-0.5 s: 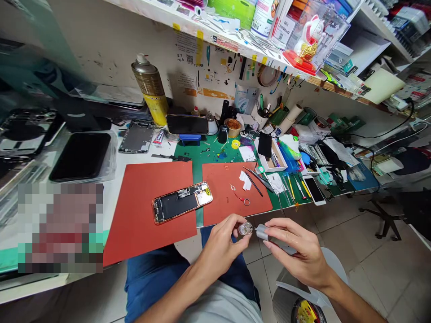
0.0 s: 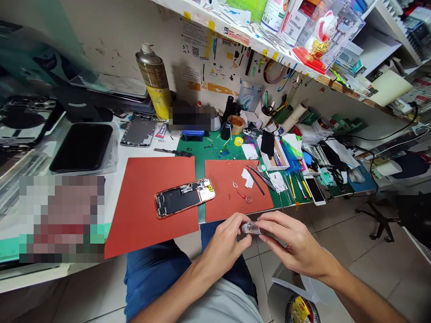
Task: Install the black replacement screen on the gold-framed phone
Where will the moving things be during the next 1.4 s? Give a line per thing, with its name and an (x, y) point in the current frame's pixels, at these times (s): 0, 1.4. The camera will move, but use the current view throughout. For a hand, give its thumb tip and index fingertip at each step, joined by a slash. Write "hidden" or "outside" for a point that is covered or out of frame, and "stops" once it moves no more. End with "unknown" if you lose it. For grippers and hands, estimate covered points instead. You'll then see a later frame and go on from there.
right hand: (266, 235)/(251, 228) (251, 226)/(244, 210)

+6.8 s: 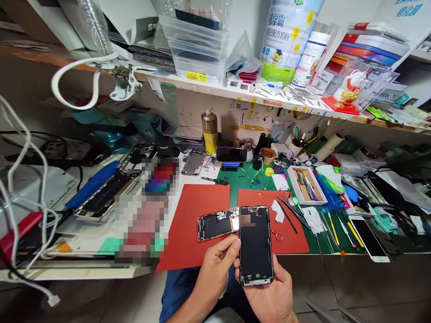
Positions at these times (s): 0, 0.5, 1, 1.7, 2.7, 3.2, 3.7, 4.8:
black replacement screen: (255, 245) (251, 244) (253, 259) (249, 254) (255, 243) (285, 185) (298, 166) (297, 171)
left hand: (244, 242)/(249, 254) (240, 234)/(248, 245) (251, 241)/(254, 257) (220, 242)/(238, 244) (254, 236)/(252, 231) (221, 226)/(224, 222) unknown
right hand: (271, 252)/(256, 250) (269, 252)/(251, 247) (264, 242)/(259, 224) (264, 239)/(262, 238) (267, 266)/(258, 219) (286, 200)/(292, 179) (293, 172)/(304, 170) (295, 221)/(293, 223)

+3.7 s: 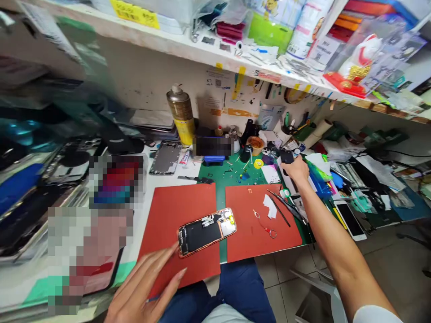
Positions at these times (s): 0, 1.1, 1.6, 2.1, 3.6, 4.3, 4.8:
right hand: (283, 163)/(293, 160) (287, 216)/(285, 217) (311, 217)/(315, 215) (320, 221)/(321, 225) (251, 211)/(254, 210) (245, 211)/(248, 209) (242, 209)/(245, 210)

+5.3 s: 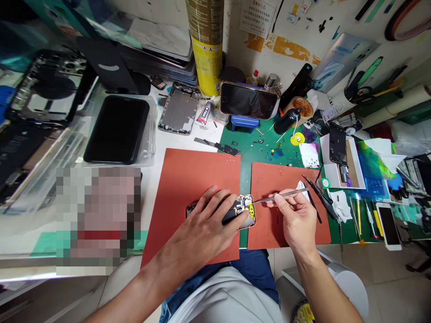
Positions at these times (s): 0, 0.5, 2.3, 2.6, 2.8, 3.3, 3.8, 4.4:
opened gold-framed phone: (223, 213) (223, 214) (242, 211) (231, 214) (228, 214) (228, 215) (230, 215) (233, 215)
silver metal tweezers: (281, 196) (280, 196) (281, 204) (281, 207) (282, 208) (284, 213) (289, 217) (308, 225)
small yellow sticker: (251, 211) (251, 211) (254, 212) (253, 217) (253, 218) (255, 222) (259, 229) (273, 236)
right hand: (276, 195)/(278, 195) (276, 195)/(278, 196) (284, 202)/(281, 203) (281, 205)/(283, 205) (282, 207)/(284, 207) (285, 210)/(286, 211) (292, 215)/(292, 215) (311, 223)/(310, 222)

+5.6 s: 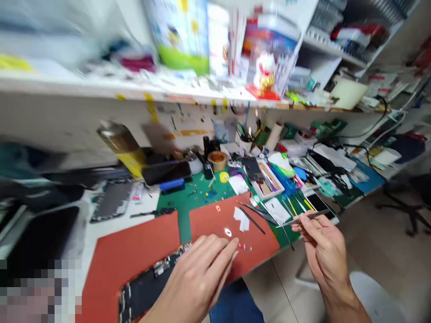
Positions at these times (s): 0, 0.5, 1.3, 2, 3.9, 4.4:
black replacement screen: hidden hidden hidden hidden (258, 141) (253, 191)
silver metal tweezers: (306, 218) (241, 95) (241, 80) (252, 88) hidden hidden
small yellow sticker: hidden (194, 114) (205, 92) (208, 92) hidden hidden
left hand: (226, 252)/(239, 242) (183, 116)/(189, 121) (198, 92)/(200, 97) (195, 92)/(198, 97) unknown
right hand: (296, 211)/(299, 210) (232, 85)/(243, 94) (225, 63)/(236, 78) (248, 78)/(258, 87) (250, 147)/(265, 136) (264, 197)/(276, 185)

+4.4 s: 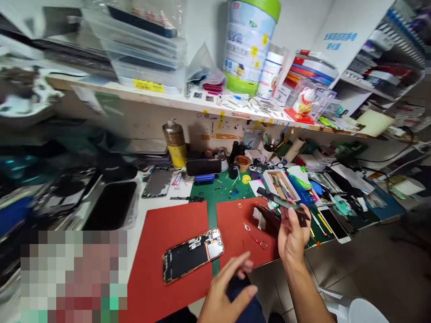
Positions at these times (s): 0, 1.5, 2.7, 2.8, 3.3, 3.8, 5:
black replacement screen: (281, 202) (343, 267) (323, 290) (323, 289) (320, 290) (268, 284) outside
right hand: (290, 209)/(299, 201) (334, 287)/(374, 288) (320, 314)/(350, 302) (320, 314)/(350, 302) (315, 314)/(345, 301) (265, 309)/(290, 282) (194, 273)/(202, 265)

